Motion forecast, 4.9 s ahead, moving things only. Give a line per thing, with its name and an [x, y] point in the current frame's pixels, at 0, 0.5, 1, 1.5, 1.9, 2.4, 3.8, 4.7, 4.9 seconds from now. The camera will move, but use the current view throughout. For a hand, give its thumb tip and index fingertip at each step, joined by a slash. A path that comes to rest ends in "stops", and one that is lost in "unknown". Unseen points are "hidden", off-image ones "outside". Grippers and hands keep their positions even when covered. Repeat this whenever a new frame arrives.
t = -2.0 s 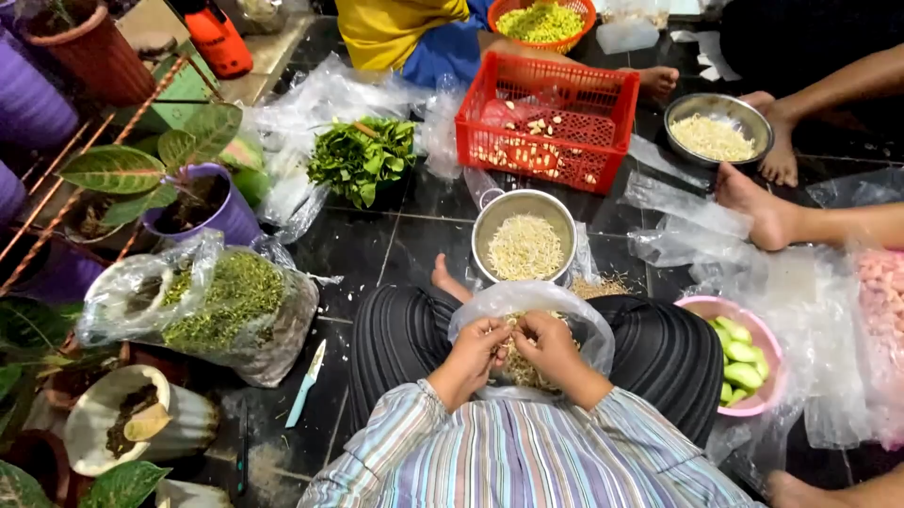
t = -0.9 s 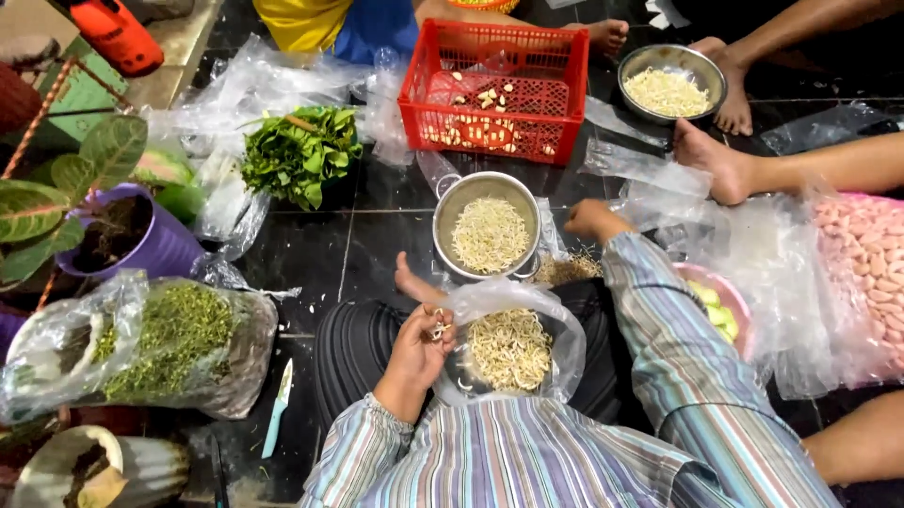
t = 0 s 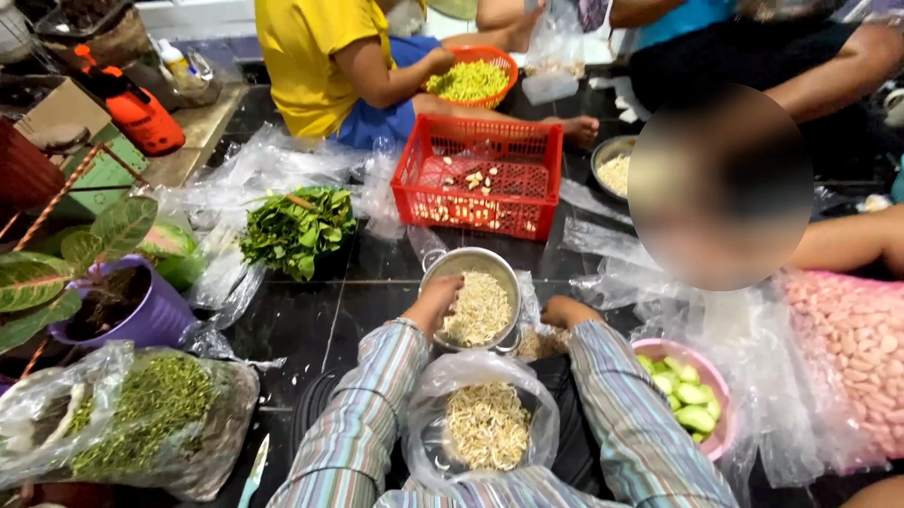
clear plastic bag of bean sprouts: [482, 419] [482, 419] [482, 419] [491, 395] [487, 412] [488, 412] [479, 408] stops
left hand: [463, 282]/[463, 276] [473, 277]/[467, 274] [449, 327]/[434, 310] [442, 397]/[416, 372] [435, 432]/[425, 437] [443, 427]/[436, 433] [449, 429]/[425, 372] [427, 406]/[410, 376] [426, 397]/[412, 372]
right hand: [542, 319]/[549, 319] [550, 315]/[553, 313] [567, 298]/[569, 291] [590, 286]/[583, 278] [472, 454]/[475, 445] [458, 457]/[466, 444] [488, 426]/[485, 419] [478, 412]/[479, 408] [455, 458]/[456, 441]

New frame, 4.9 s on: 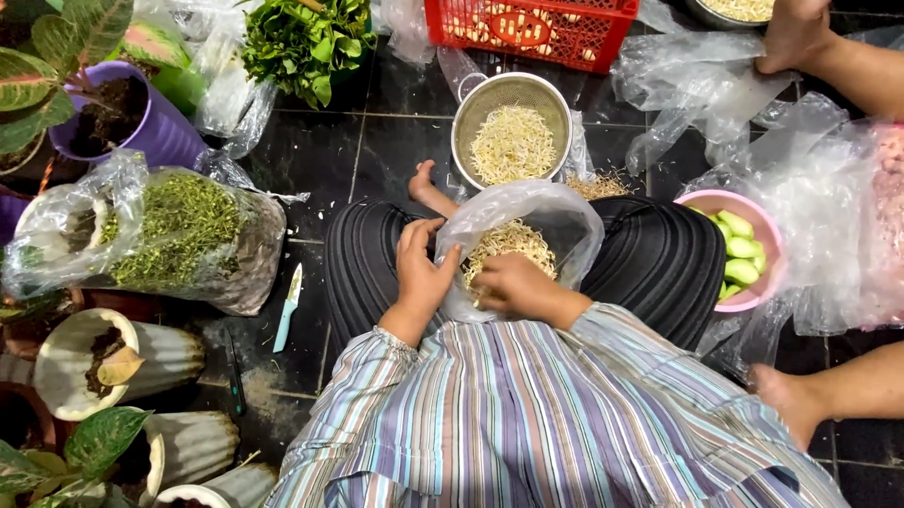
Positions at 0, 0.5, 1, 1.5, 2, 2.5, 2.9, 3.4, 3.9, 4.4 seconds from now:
small handful of bean sprouts: hidden hidden [491, 259] [493, 262] [493, 260] [491, 258] [479, 251] [477, 262] [478, 261] [469, 260]
left hand: [455, 246]/[442, 221] [487, 269]/[496, 243] [493, 269]/[486, 265] [492, 270]/[487, 248] [496, 266]/[489, 262] [494, 259]/[485, 261] [485, 243]/[487, 238] [467, 237]/[488, 240] [446, 233]/[488, 235] [463, 243]/[476, 238]
right hand: [481, 304]/[482, 290] [498, 264]/[498, 264] [503, 250]/[500, 250] [500, 269]/[502, 265] [498, 264]/[501, 263] [517, 233]/[516, 232] [613, 154]/[611, 151] [531, 211]/[528, 206] [495, 250]/[483, 248] [529, 249]/[522, 245]

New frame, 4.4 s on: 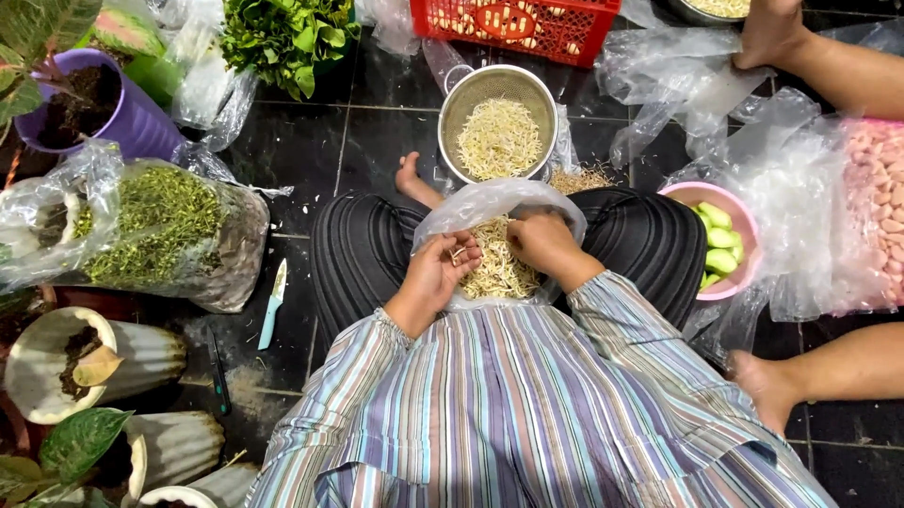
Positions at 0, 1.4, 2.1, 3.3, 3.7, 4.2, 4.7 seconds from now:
left hand: [451, 237]/[465, 232] [486, 261]/[483, 257] [479, 257]/[479, 253] [484, 251]/[482, 248] [480, 250]/[477, 248] [479, 244]/[471, 240] [473, 242]/[466, 235]
right hand: [517, 243]/[511, 239] [488, 248]/[484, 244] [495, 239]/[497, 237] [488, 244]/[490, 239] [487, 239]/[486, 243] [486, 242]/[482, 245] [482, 251]/[484, 252]

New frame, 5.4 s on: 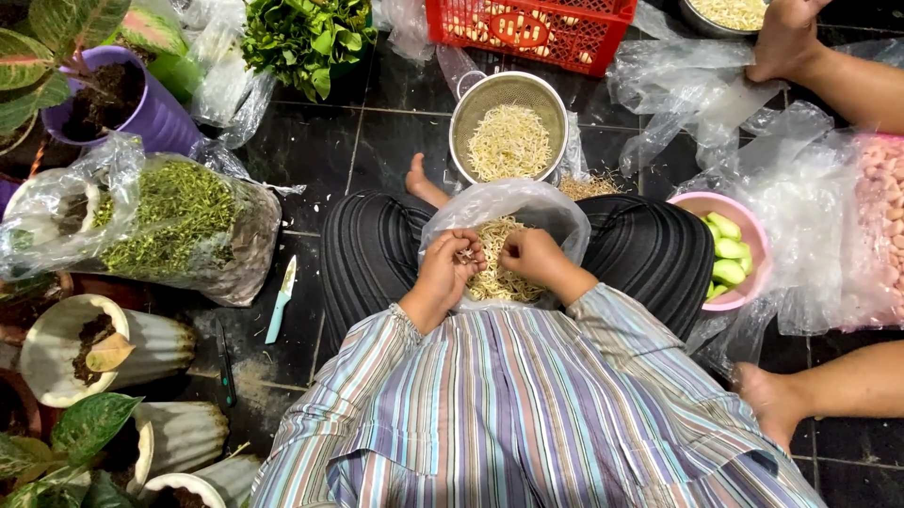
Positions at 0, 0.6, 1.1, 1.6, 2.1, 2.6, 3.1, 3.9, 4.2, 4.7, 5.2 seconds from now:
left hand: [466, 236]/[474, 234] [475, 238]/[479, 240] [492, 252]/[490, 246] [483, 246]/[483, 242] [485, 246]/[481, 243] [483, 245]/[475, 240] [462, 241]/[466, 234] [494, 250]/[493, 249] [493, 254]/[491, 256] [489, 253]/[489, 254] [454, 231]/[468, 234]
right hand: [504, 257]/[508, 258] [502, 262]/[505, 263] [492, 262]/[499, 269] [487, 255]/[492, 260] [489, 259]/[490, 258] [496, 248]/[495, 246] [508, 254]/[504, 252] [495, 241]/[500, 239] [494, 249]/[498, 249] [502, 233]/[504, 233] [498, 240]/[498, 231]

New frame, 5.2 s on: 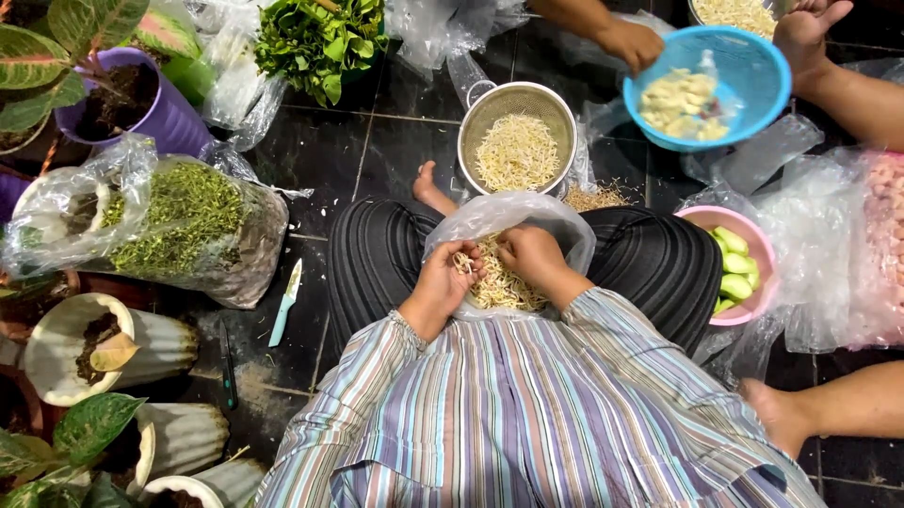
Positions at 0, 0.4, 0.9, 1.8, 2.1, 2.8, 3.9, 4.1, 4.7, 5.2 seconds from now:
left hand: [458, 239]/[472, 242] [473, 242]/[477, 243] [488, 251]/[485, 252] [484, 248]/[481, 249] [483, 248]/[480, 252] [487, 250]/[484, 252] [458, 249]/[461, 244] [456, 247]/[460, 244] [460, 241]/[464, 248] [472, 246]/[472, 247]

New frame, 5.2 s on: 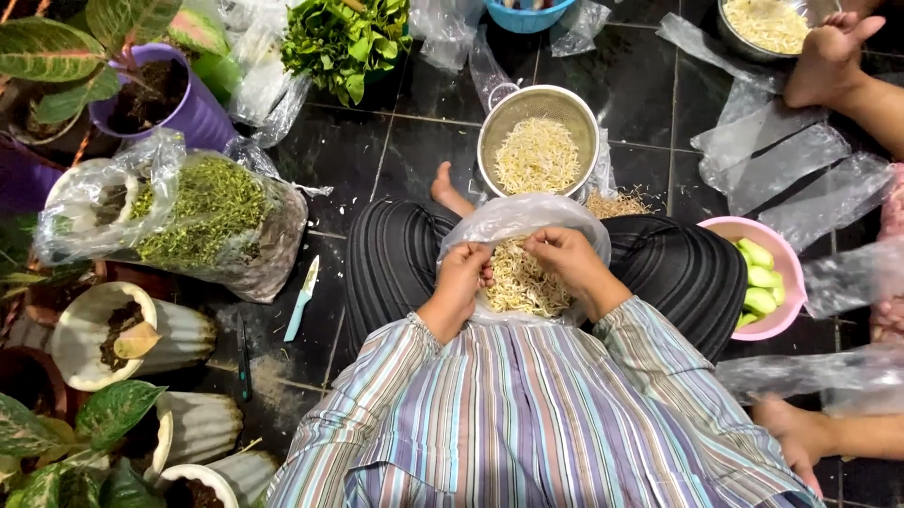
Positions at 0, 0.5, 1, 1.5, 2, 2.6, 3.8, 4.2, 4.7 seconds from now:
left hand: [488, 249]/[488, 250] [501, 251]/[501, 250] [503, 257]/[501, 253] [511, 265]/[506, 258] [491, 253]/[491, 249] [493, 255]/[496, 252] [507, 260]/[504, 260] [489, 243]/[496, 249] [480, 239]/[486, 242]
right hand: [526, 246]/[527, 247] [510, 252]/[514, 256] [511, 247]/[511, 248] [514, 253]/[514, 253] [616, 207]/[620, 183] [529, 268]/[525, 261] [511, 262]/[513, 257] [523, 251]/[524, 251] [506, 283]/[507, 272]

